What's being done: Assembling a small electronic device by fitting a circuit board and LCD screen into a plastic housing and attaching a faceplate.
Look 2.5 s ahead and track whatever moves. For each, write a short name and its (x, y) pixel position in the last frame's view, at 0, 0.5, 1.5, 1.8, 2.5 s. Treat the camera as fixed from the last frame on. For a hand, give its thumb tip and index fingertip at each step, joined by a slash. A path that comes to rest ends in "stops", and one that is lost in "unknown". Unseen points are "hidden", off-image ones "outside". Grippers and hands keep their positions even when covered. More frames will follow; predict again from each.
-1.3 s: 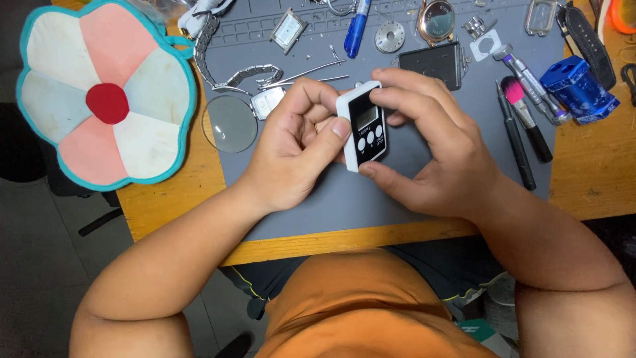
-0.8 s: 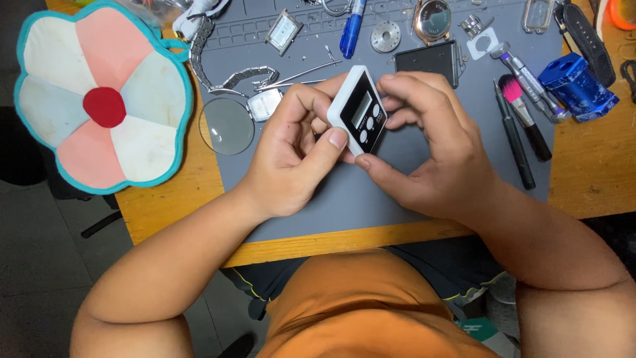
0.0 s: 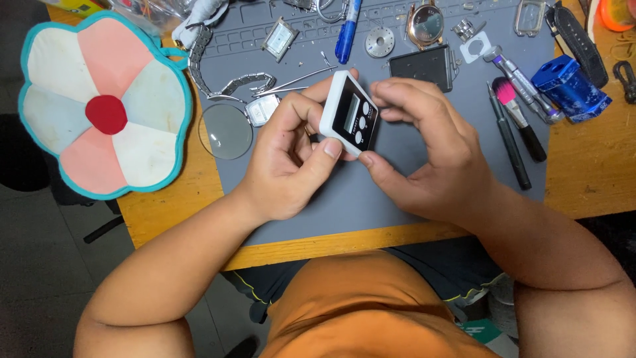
black timer faceplate: (356, 115) (354, 117) (364, 125) stops
left hand: (336, 144)/(326, 137) (342, 159)/(322, 106) (345, 164)/(341, 140) (343, 160)/(337, 117) (338, 154)/(341, 78)
right hand: (367, 151)/(385, 85) (467, 98)/(444, 36) (405, 118)/(413, 71) (385, 147)/(396, 80) (374, 150)/(392, 94)

